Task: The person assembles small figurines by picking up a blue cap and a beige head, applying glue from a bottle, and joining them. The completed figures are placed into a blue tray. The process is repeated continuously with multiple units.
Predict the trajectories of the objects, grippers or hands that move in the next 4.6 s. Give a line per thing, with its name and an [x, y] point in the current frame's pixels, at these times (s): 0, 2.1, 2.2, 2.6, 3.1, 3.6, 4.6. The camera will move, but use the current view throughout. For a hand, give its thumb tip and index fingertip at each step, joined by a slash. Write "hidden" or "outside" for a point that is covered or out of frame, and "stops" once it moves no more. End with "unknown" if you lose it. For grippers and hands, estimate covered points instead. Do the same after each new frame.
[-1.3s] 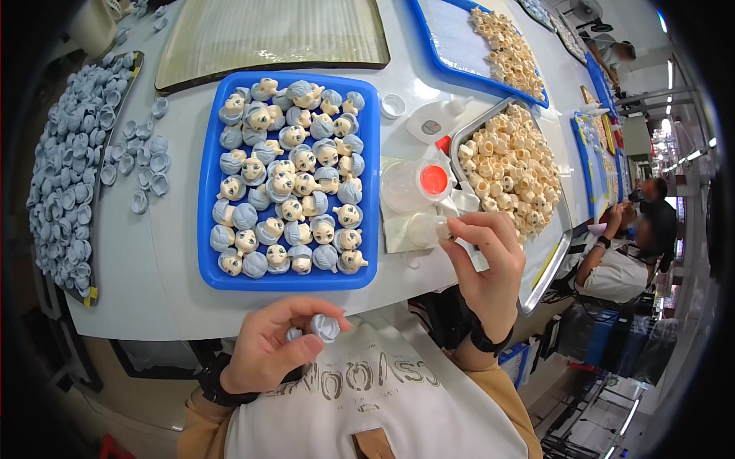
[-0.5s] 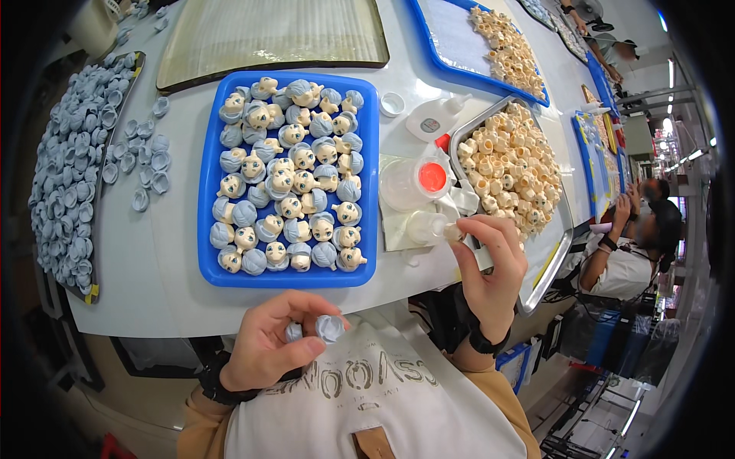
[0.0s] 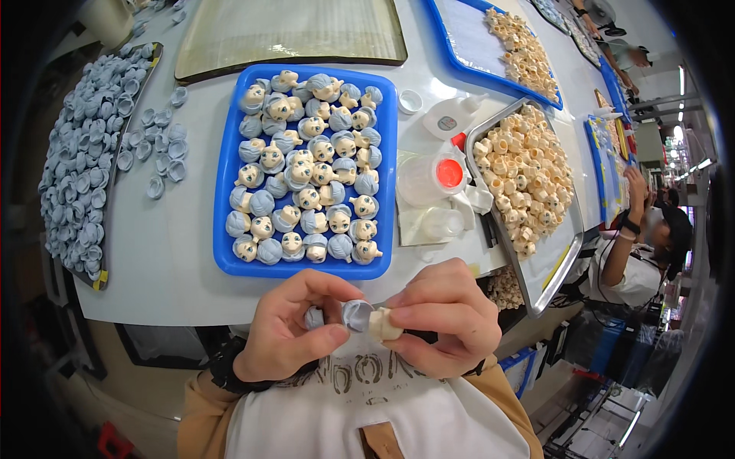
blue hair cap: [357, 314] [349, 320] [350, 321] [233, 212] hidden hidden [266, 80]
beige figurine head: [385, 325] [347, 306] [348, 305] [219, 197] hidden hidden [272, 84]
blue hair cap: [314, 319] hidden hidden hidden hidden hidden [347, 325]
left hand: [345, 332]/[353, 291] [333, 325]/[354, 280] [333, 324]/[355, 282] [230, 213]/[229, 172] [271, 70]/[268, 66] [237, 75]/[247, 45] [338, 342]/[360, 304]
right hand: [390, 334]/[396, 315] [566, 430]/[542, 424] [569, 438]/[548, 450] outside outside outside [501, 326]/[503, 305]

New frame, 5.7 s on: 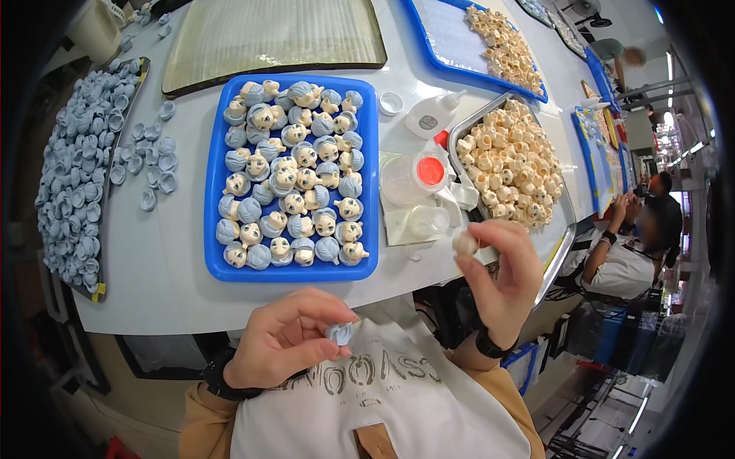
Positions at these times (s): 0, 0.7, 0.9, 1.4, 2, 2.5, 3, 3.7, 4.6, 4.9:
blue hair cap: [340, 333] [336, 324] [336, 324] [339, 323] [337, 316] [343, 312] [342, 317] [336, 320] [346, 328] [328, 317]
beige figurine head: [465, 243] [449, 221] [447, 221] [447, 224] [449, 240] [451, 256] [359, 322] [345, 315] [349, 319] [338, 320]
left hand: [330, 346]/[347, 315] [328, 338]/[343, 310] [328, 338]/[343, 312] [324, 338]/[342, 309] [325, 332]/[334, 296] [329, 325]/[333, 291] [331, 333]/[335, 294] [320, 309]/[328, 269] [330, 322]/[339, 276] [341, 331]/[335, 276]
right hand: [457, 259]/[470, 231] [450, 235]/[453, 211] [446, 235]/[451, 210] [448, 238]/[458, 218] unknown

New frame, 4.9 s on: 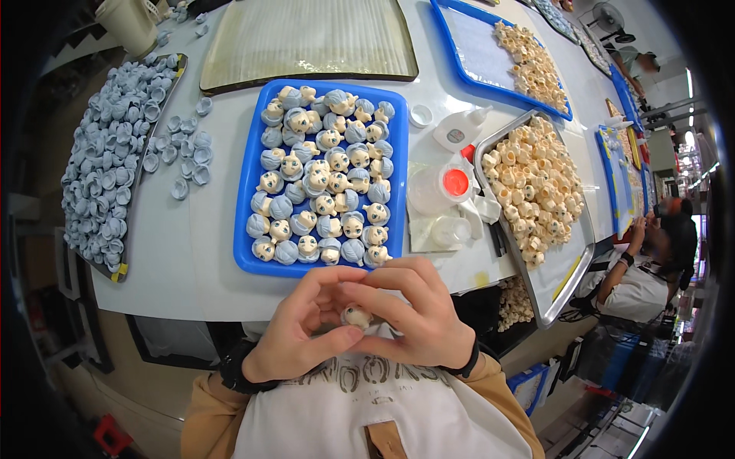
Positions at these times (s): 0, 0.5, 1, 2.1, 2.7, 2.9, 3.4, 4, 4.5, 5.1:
blue hair cap: hidden hidden hidden hidden hidden hidden hidden hidden [195, 167] [283, 318]
blue hair cap: hidden hidden hidden hidden hidden hidden hidden hidden [182, 178] [278, 293]
left hand: [359, 329]/[358, 276] [327, 139]/[319, 113] [200, 224]/[157, 162] [215, 174]/[180, 116] [229, 171]/[197, 108] [225, 177]/[199, 114] [207, 184]/[189, 153] [198, 187]/[194, 167] [200, 185]/[190, 161] [252, 315]/[285, 277]
right hand: [355, 341]/[355, 293] [387, 348]/[391, 307] [383, 341]/[384, 305] [386, 337]/[385, 304] unknown

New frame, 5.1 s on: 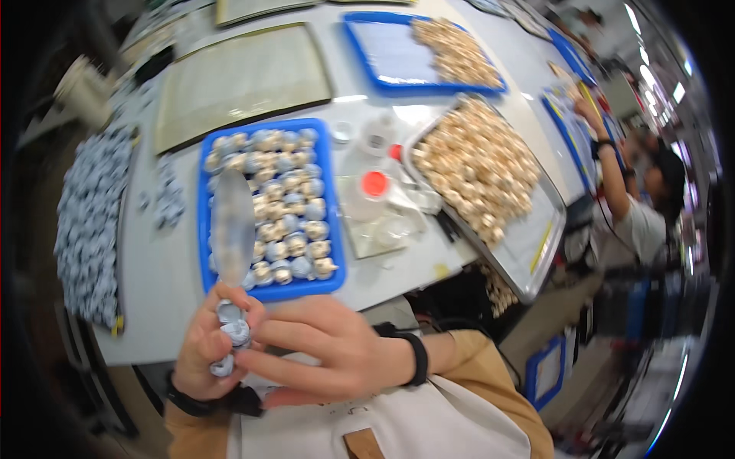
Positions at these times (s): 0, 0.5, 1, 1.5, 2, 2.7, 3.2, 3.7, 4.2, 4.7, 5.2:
blue hair cap: [237, 333] [249, 326] [293, 329] [300, 328] [309, 319] [303, 318] [277, 314] [289, 313] [309, 312] [313, 323] [313, 325]
beige figurine head: hidden hidden [527, 213] [337, 335] [310, 312] [305, 313] [396, 230] [399, 231] [357, 286] [315, 319] [315, 316]
blue hair cap: [229, 312] [246, 309] [265, 317] [272, 320] [274, 318] [269, 318] [239, 308] [251, 316] [264, 318] [269, 336] [275, 328]
blue hair cap: hidden hidden [275, 333] [285, 334] hidden hidden hidden [265, 308] [278, 308] [282, 316] [286, 323]
blue hair cap: [222, 365] [254, 339] [258, 337] [267, 340] hidden hidden [253, 334] hidden hidden hidden hidden
left hand: [208, 330]/[236, 300] [228, 317]/[253, 303] [301, 349]/[290, 311] [316, 351]/[302, 312] [291, 327]/[304, 303] [280, 313]/[301, 290] [241, 296]/[276, 294] [270, 319]/[286, 288] [289, 317]/[304, 295] [309, 337]/[311, 310] [300, 314]/[299, 286]
right hand: [269, 389]/[255, 357] [537, 222]/[542, 198] [532, 213]/[536, 208] [357, 348]/[339, 328] [324, 333]/[298, 315] [328, 328]/[308, 307] [414, 239]/[407, 221] [416, 242]/[414, 224] [370, 299]/[366, 272] [340, 335]/[320, 310] [310, 344]/[303, 295]

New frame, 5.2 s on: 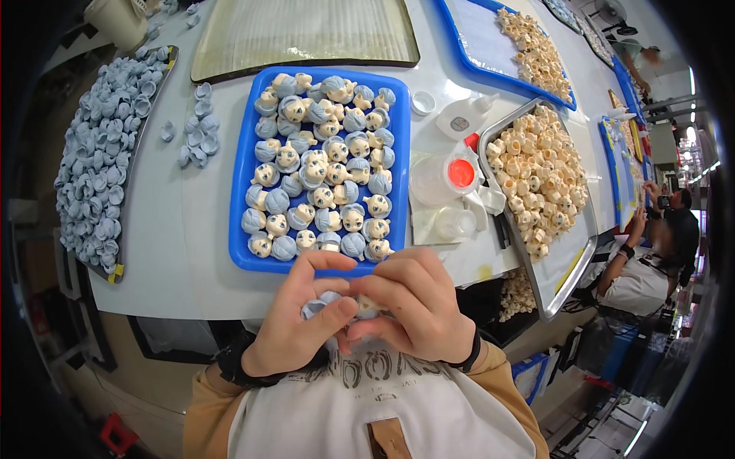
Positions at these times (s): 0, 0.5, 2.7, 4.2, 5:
blue hair cap: [358, 312] [376, 333] [315, 137] stops
beige figurine head: [367, 305] [382, 325] [326, 136] stops
blue hair cap: [315, 310] [315, 323] [364, 312] [380, 316] [362, 332]
beige figurine head: hidden hidden [422, 307] [408, 330] [357, 324]
left hand: [352, 301]/[347, 263] [357, 338]/[371, 307] [353, 331]/[365, 297] [374, 342]/[372, 299] [344, 332]/[347, 272]
right hand: [352, 334]/[360, 281] [363, 356]/[374, 302] [434, 307]/[435, 280] [405, 337]/[415, 309] [342, 350]/[348, 294]

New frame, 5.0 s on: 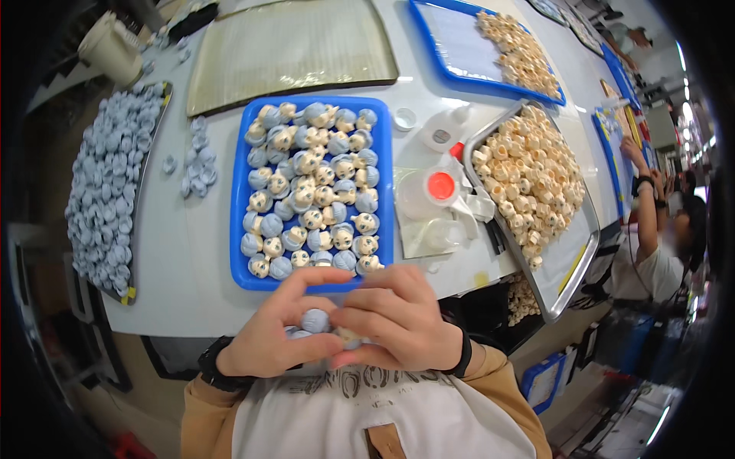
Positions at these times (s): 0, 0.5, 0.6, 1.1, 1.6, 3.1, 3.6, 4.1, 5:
blue hair cap: [351, 342] [284, 113] [258, 105] stops
beige figurine head: [347, 335] [272, 118] [269, 117] [251, 109] stops
blue hair cap: [316, 321] [317, 315] [317, 313] [319, 307] [317, 318] [346, 321] [360, 318] [364, 316] [367, 358]
blue hair cap: [299, 335] [298, 337] [298, 338] [297, 340] [313, 341] [318, 326] [325, 328] [317, 324] [317, 343]
beige figurine head: hidden [531, 256] [529, 257] [516, 303] [385, 321] [459, 234] [462, 238] [384, 325] [364, 348]
left hand: [337, 343]/[339, 287] [271, 131]/[273, 108] [266, 161]/[268, 135] [316, 316]/[343, 297] [322, 326]/[337, 297] [339, 335]/[362, 302] [354, 331]/[370, 294] [361, 335]/[365, 297] [359, 360]/[358, 295]
right hand: [337, 360]/[337, 308] [535, 264]/[543, 251] [531, 261]/[538, 253] [512, 304]/[528, 279] [375, 340]/[372, 302] [458, 245]/[467, 225] [460, 251]/[476, 235] [382, 341]/[389, 312] [351, 378]/[355, 326]

